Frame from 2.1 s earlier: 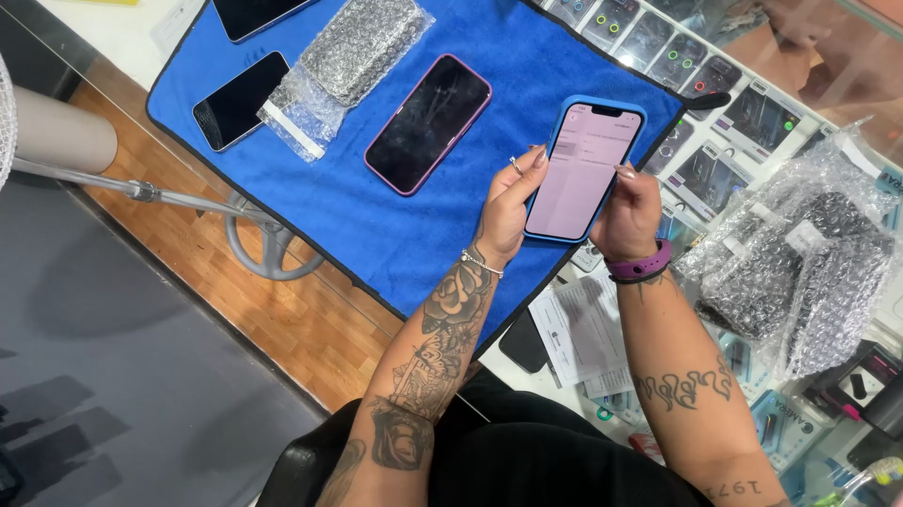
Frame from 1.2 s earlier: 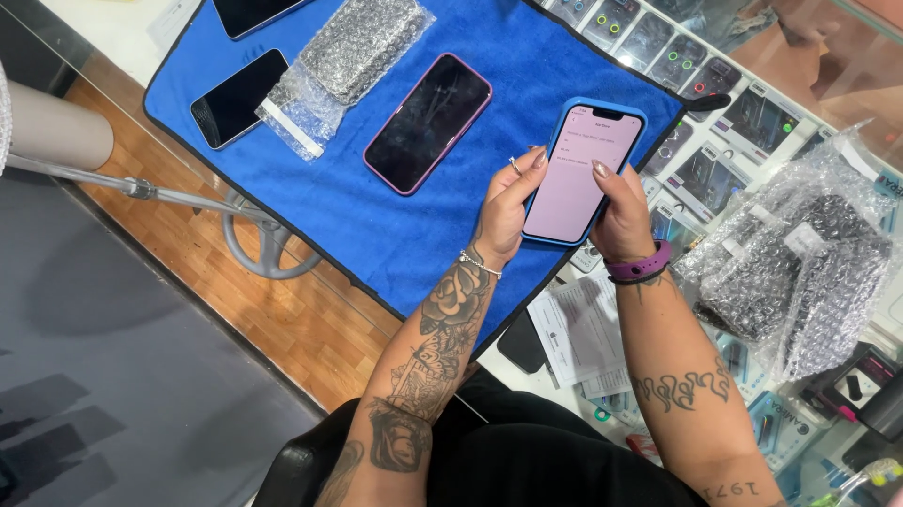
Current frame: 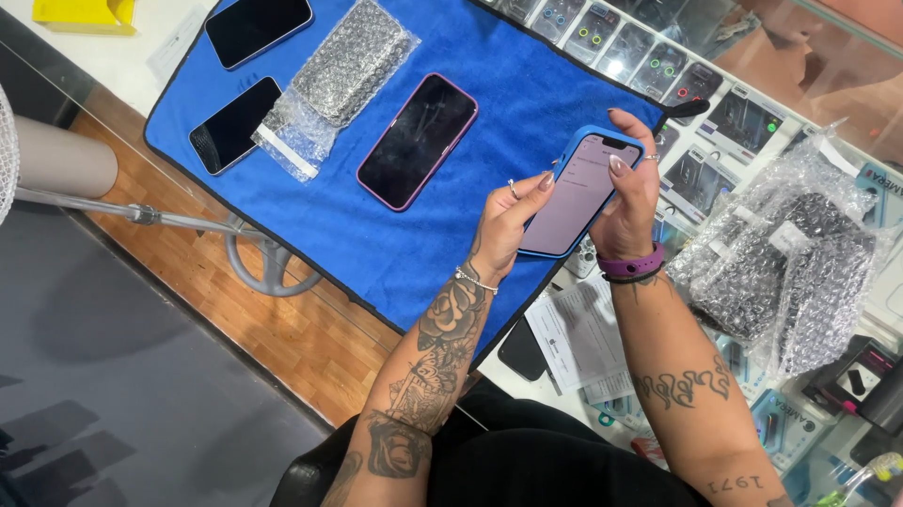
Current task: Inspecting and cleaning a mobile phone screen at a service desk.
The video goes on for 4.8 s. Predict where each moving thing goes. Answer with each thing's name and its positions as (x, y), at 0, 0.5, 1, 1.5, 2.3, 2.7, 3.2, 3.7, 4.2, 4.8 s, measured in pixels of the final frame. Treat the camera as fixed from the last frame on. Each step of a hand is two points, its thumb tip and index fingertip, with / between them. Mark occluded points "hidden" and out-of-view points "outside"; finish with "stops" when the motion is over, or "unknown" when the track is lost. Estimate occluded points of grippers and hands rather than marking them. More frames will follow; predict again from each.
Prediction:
smartphone in blue case: (578, 192) (581, 193) (575, 191) (568, 187) (586, 196) (581, 194) (559, 182) (582, 198) (554, 179) (541, 173)
left hand: (559, 181)/(567, 165) (556, 184)/(566, 167) (536, 176)/(563, 175) (532, 170)/(547, 162) (561, 183)/(572, 169) (555, 178)/(566, 164) (523, 166)/(540, 157) (554, 193)/(564, 180) (518, 162)/(535, 155) (505, 155)/(521, 152)
right hand: (614, 163)/(616, 115) (620, 160)/(615, 113) (577, 189)/(623, 100) (599, 198)/(599, 110) (604, 160)/(621, 123) (637, 161)/(624, 116) (586, 189)/(580, 122) (592, 158)/(615, 125) (574, 207)/(573, 137) (535, 231)/(553, 136)

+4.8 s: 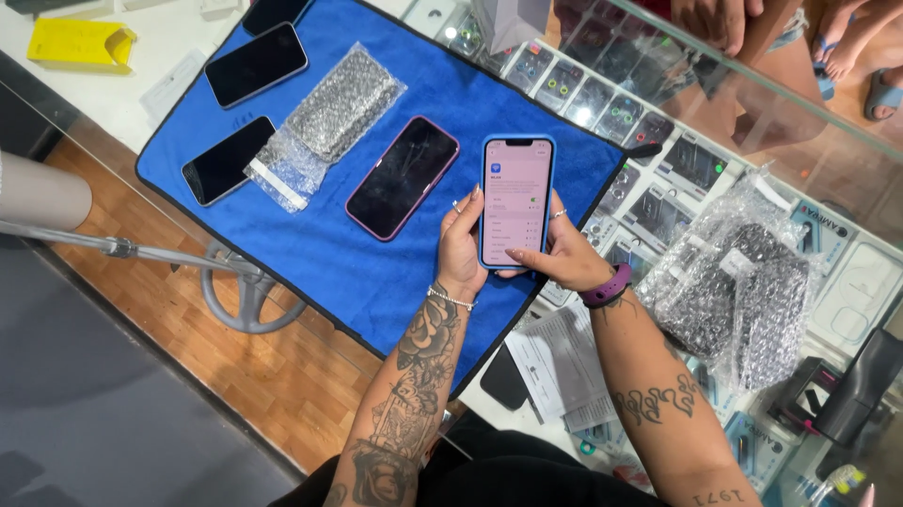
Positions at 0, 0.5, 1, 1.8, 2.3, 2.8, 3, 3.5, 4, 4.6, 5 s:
smartphone in blue case: (515, 203) (522, 201) (520, 196) (512, 201) (521, 198) (518, 197) (516, 198) (512, 202) (509, 201) (573, 280) (604, 329)
left hand: (483, 187)/(497, 185) (489, 186)/(507, 186) (487, 187)/(506, 180) (482, 196)/(502, 189) (483, 188)/(501, 199) (490, 185)/(516, 186) (479, 185)/(505, 184) (473, 194)/(497, 179) (470, 192)/(492, 183) (522, 234)/(539, 232) (569, 295)/(573, 287)
right hand: (511, 255)/(525, 171) (535, 229)/(538, 167) (536, 223)/(536, 163) (532, 233)/(525, 168) (547, 229)/(530, 164) (532, 228)/(528, 160) (535, 232)/(531, 159) (545, 232)/(524, 166) (532, 223)/(525, 162) (624, 266)/(542, 251) (665, 328)/(579, 305)

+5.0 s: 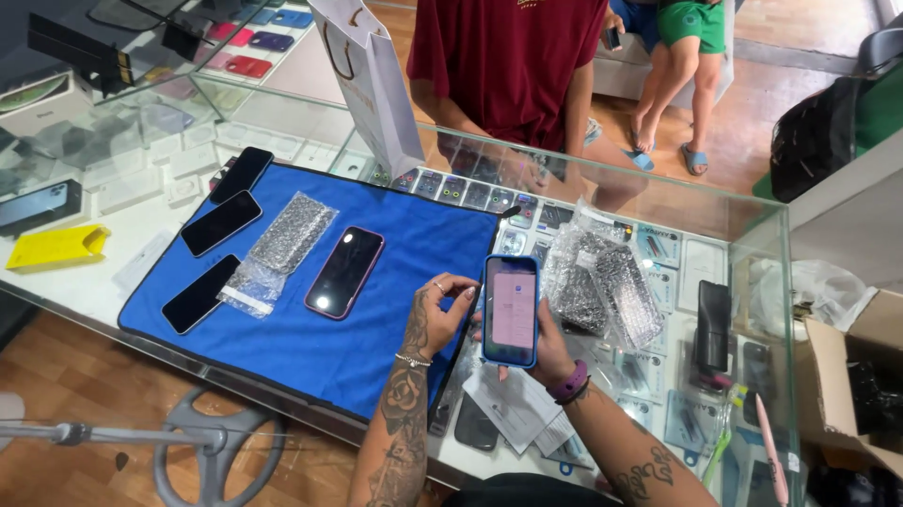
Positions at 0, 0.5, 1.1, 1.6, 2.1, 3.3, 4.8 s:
smartphone in blue case: (509, 311) (505, 320) (499, 315) (493, 315) (493, 318) (496, 320) (552, 255)
left hand: (474, 289)/(477, 286) (504, 381)/(506, 370) (423, 218)/(389, 215) (391, 233)/(357, 238) (405, 234)/(373, 234) (450, 201)/(393, 171) (536, 355)/(549, 362)
right hand: (545, 296)/(488, 300) (539, 307)/(481, 308) (529, 304)/(477, 311) (522, 303)/(470, 311) (522, 305)/(470, 312) (526, 308)/(474, 318) (597, 249)/(527, 234)

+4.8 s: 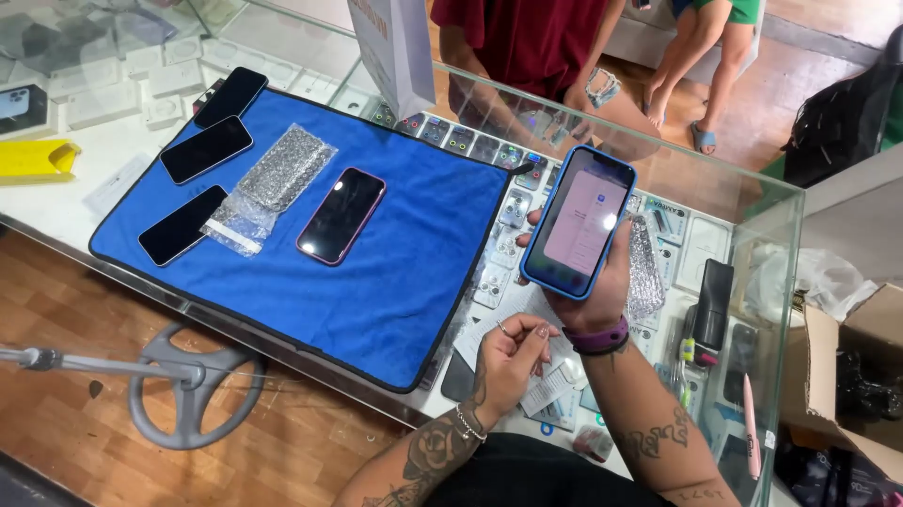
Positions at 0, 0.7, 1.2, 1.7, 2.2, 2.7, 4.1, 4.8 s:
smartphone in blue case: (577, 223) (588, 237) (717, 271) (718, 271) (736, 257) (717, 261) (668, 244) (635, 222)
left hand: (544, 326)/(557, 334) (552, 306)/(560, 315) (604, 301)/(608, 305) (604, 308)/(603, 314) (368, 350)/(378, 374) (442, 219)/(442, 253) (415, 284)/(414, 294) (391, 283)/(366, 272)
right hand: (628, 221)/(553, 197) (636, 235)/(555, 218) (741, 315)/(707, 231) (751, 323)/(682, 234) (789, 289)/(737, 211) (772, 285)/(708, 217) (722, 259)/(650, 204) (688, 229)/(613, 202)

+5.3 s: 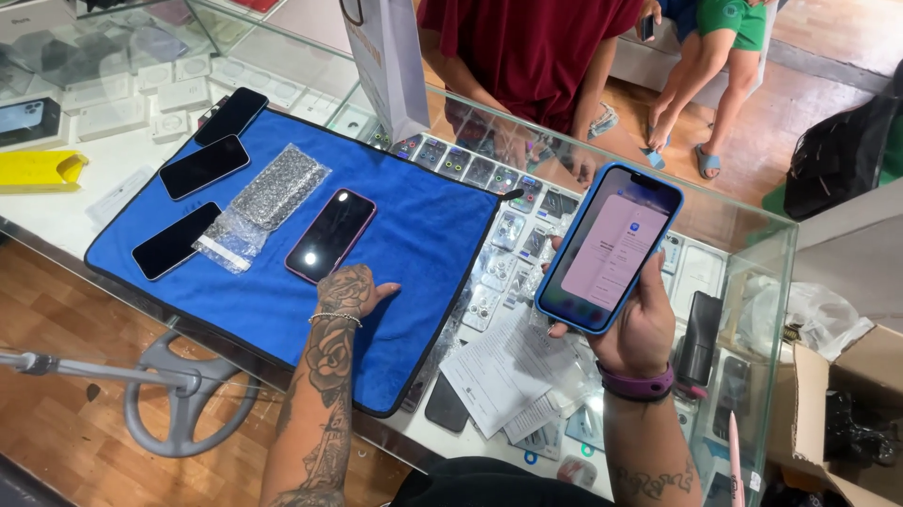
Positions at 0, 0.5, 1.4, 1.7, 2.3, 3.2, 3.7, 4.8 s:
smartphone in blue case: (608, 248) (613, 251) (602, 249) (597, 248) (591, 252) (510, 248) (479, 246) (475, 240)
left hand: (398, 285)/(363, 295) (403, 280)/(363, 311) (383, 226)/(353, 189) (222, 316)/(341, 288) (493, 438)/(483, 392) (464, 226)/(489, 219) (447, 227)/(469, 234) (446, 226)/(465, 222)
right hand: (658, 252)/(592, 223) (662, 251)/(598, 222) (641, 252)/(590, 227) (642, 260)/(595, 223) (620, 270)/(582, 231) (528, 270)/(523, 220) (494, 269)/(491, 231) (471, 276)/(489, 228)

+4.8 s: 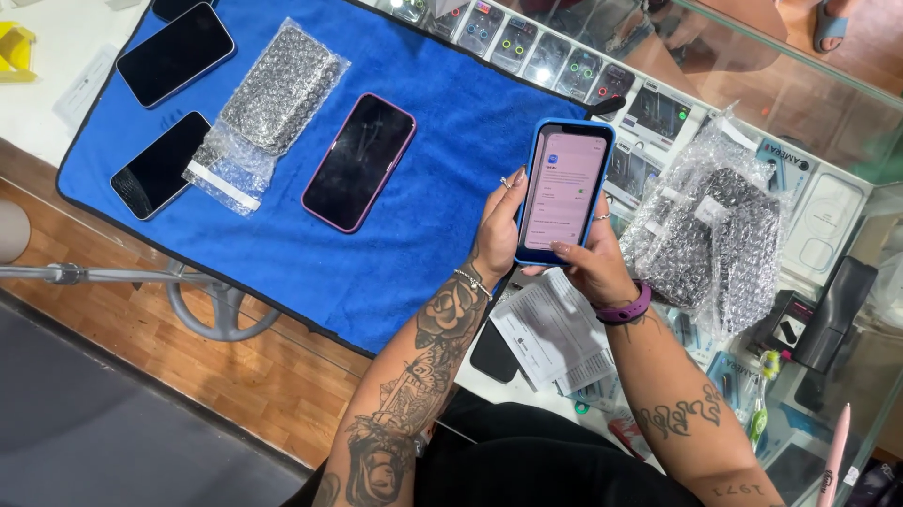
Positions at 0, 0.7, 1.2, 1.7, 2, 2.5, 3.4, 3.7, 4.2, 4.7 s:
left hand: (522, 171)/(550, 165) (539, 183)/(571, 175) (530, 176)/(560, 181) (526, 177)/(556, 183) (525, 181)/(555, 178) (516, 169)/(543, 172) (518, 170)/(545, 173) (522, 174)/(552, 176) (518, 172)/(543, 176) (524, 175)/(553, 176)
right hand: (552, 245)/(582, 172) (578, 219)/(583, 195) (586, 228)/(575, 187) (586, 229)/(571, 185) (584, 234)/(571, 185) (552, 255)/(563, 190) (540, 263)/(562, 188) (562, 255)/(566, 185) (577, 252)/(563, 189) (589, 214)/(567, 183)

